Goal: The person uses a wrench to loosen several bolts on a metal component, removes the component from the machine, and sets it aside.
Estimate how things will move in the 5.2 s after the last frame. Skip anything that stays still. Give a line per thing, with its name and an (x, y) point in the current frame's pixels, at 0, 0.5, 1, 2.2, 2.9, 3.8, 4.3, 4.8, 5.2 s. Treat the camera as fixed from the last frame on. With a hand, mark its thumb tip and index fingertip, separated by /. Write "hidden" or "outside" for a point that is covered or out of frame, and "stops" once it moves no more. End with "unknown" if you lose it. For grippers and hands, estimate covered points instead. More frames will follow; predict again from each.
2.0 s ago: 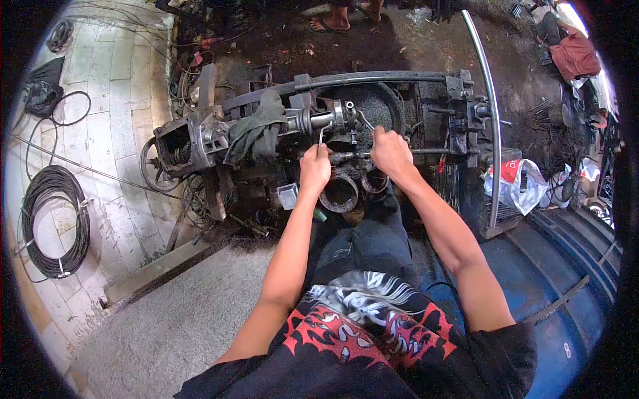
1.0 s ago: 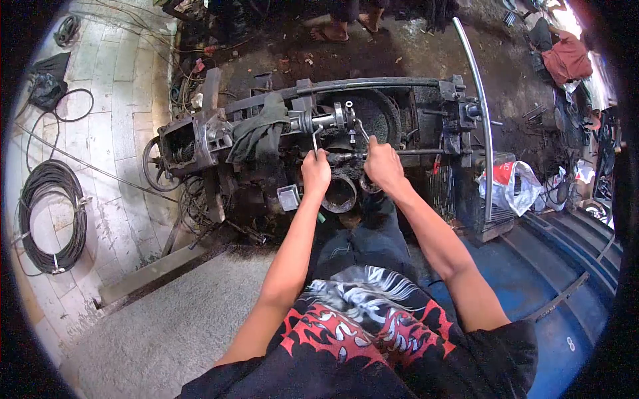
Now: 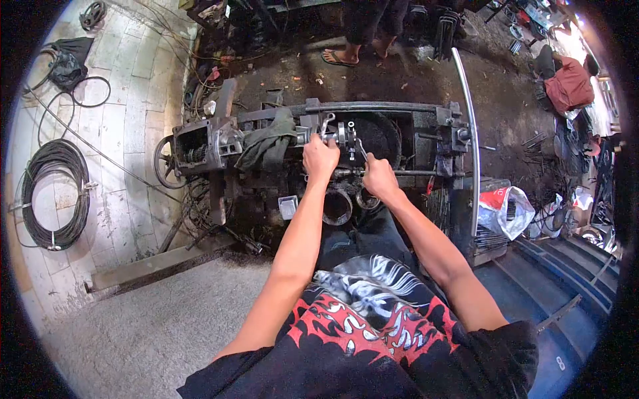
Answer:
offset double ring wrench: (321, 138) (322, 136) (324, 139) (316, 138) (316, 132) (321, 161) (329, 163) stops
open-ended combination wrench: (365, 156) (365, 156) (365, 155) (359, 141) (356, 143) (363, 156) (359, 157) (357, 159) (353, 158)
left hand: (333, 144)/(321, 142) (332, 140)/(321, 134) (331, 143)/(320, 135) (329, 143)/(315, 137) (327, 141)/(316, 130) (324, 159)/(320, 164) (331, 159)/(327, 163) (332, 162)/(329, 166) (333, 162)/(331, 166)
right hand: (369, 166)/(371, 162) (370, 168)/(372, 163) (372, 168)/(374, 159) (358, 142)/(361, 144) (355, 142)/(359, 146) (361, 161)/(367, 163) (350, 173)/(355, 168) (348, 174)/(357, 169) (343, 168)/(344, 170)

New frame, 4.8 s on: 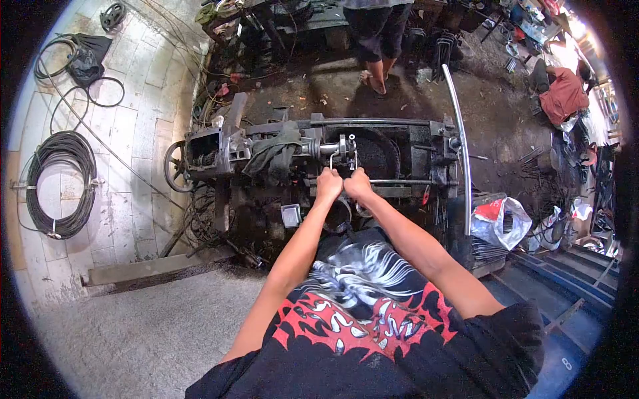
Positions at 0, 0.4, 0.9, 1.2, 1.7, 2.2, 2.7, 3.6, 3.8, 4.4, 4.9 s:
open-ended combination wrench: (356, 167) (353, 167) (353, 165) (355, 165) (353, 165) (356, 160) (355, 163) (365, 157) (368, 160) (367, 160) (356, 145)
right hand: (348, 180)/(356, 176) (343, 177)/(344, 178) (340, 166)/(338, 170) (345, 177)/(350, 176) (342, 169)/(337, 172) (346, 165)/(346, 167) (349, 171)/(348, 173) (363, 163)/(358, 164) (366, 164)/(361, 159) (372, 166)/(371, 163) (355, 154)/(357, 149)

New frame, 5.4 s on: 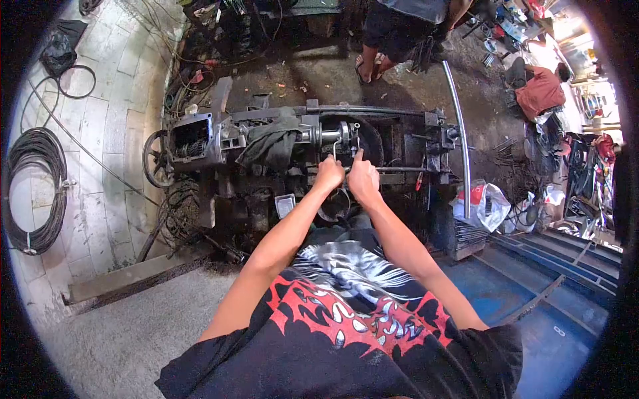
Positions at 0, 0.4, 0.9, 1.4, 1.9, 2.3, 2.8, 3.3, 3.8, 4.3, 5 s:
offset double ring wrench: (334, 158) (329, 156) (328, 150) (332, 149) (331, 152) (333, 152) (334, 158) (329, 160) (327, 149) (328, 137) (331, 135)
left hand: (339, 161)/(334, 160) (331, 169)/(323, 158) (335, 161)/(331, 159) (339, 160)/(335, 158) (336, 162)/(330, 158) (337, 162)/(336, 156) (340, 163)/(337, 161) (329, 170)/(326, 163) (338, 162)/(326, 155) (339, 140)/(325, 136) (337, 142)/(325, 135)

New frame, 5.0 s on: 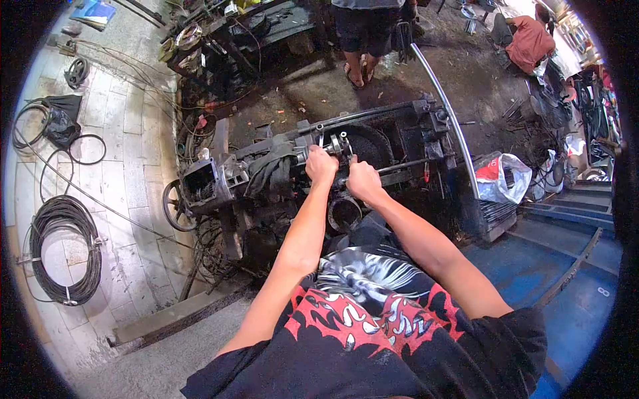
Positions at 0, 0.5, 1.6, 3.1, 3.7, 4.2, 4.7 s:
offset double ring wrench: (321, 152) (320, 152) (319, 165) (369, 162) (367, 164) (355, 172) (333, 177)
open-ended combination wrench: (353, 158) (353, 158) (367, 167) (391, 162) (386, 162) (386, 159) (375, 161)
left hand: (329, 156)/(316, 152) (332, 156)/(316, 155) (322, 167)/(322, 173) (368, 157)/(372, 159) (364, 158)/(370, 161) (354, 167)/(359, 172) (333, 173)/(338, 178)
right hand: (356, 174)/(359, 159) (357, 173)/(360, 158) (372, 173)/(366, 162) (386, 175)/(390, 180) (381, 178)/(387, 182) (389, 173)/(388, 170) (381, 168)/(377, 158)

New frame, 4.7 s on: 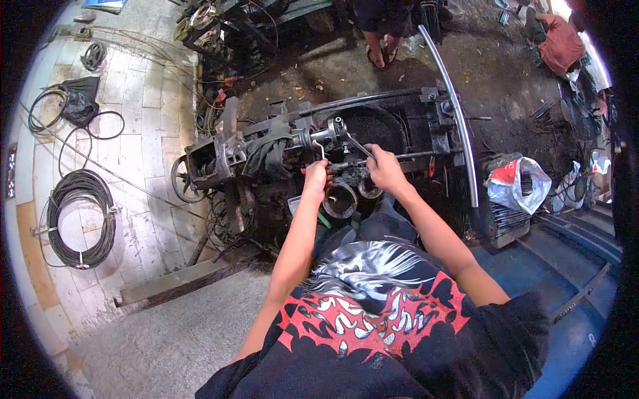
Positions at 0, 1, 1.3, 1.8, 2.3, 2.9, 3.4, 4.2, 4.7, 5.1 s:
open-ended combination wrench: (365, 151) (341, 145) (341, 145) (339, 144) (341, 145) (341, 145) (339, 143) (358, 163) (359, 160) (354, 150)
left hand: (324, 159)/(330, 164) (330, 156)/(329, 159) (325, 156)/(328, 161) (315, 159)/(314, 160) (313, 146)/(319, 163) (323, 144)/(331, 160) (322, 143)/(335, 163) (325, 145)/(334, 164) stops
right hand: (371, 159)/(368, 147) (338, 154)/(343, 153) (338, 157)/(345, 152) (338, 151)/(343, 151) (339, 149)/(344, 151) (340, 150)/(346, 151) (339, 151)/(343, 147) (360, 180)/(364, 172) (362, 175)/(368, 171) (359, 162)/(361, 158)

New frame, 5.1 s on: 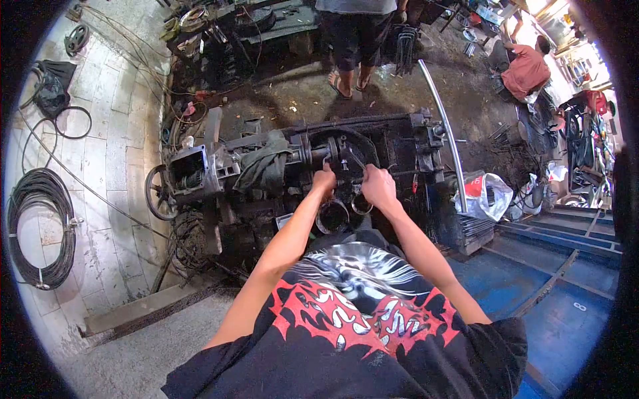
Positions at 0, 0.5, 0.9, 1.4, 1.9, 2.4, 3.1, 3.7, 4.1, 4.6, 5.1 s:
open-ended combination wrench: (362, 166) (360, 154) (354, 157) (362, 118) (359, 168) (355, 158) (374, 165) (359, 163) (352, 123) (372, 159) (365, 163)
right hand: (368, 177)/(369, 173) (358, 160)/(361, 158) (351, 160)/(356, 161) (358, 113)/(361, 112) (365, 178)/(365, 170) (354, 155)/(356, 158) (373, 160)/(371, 159) (360, 163)/(360, 161) (346, 109)/(352, 121) (370, 157)/(369, 161) (366, 165)/(366, 164)

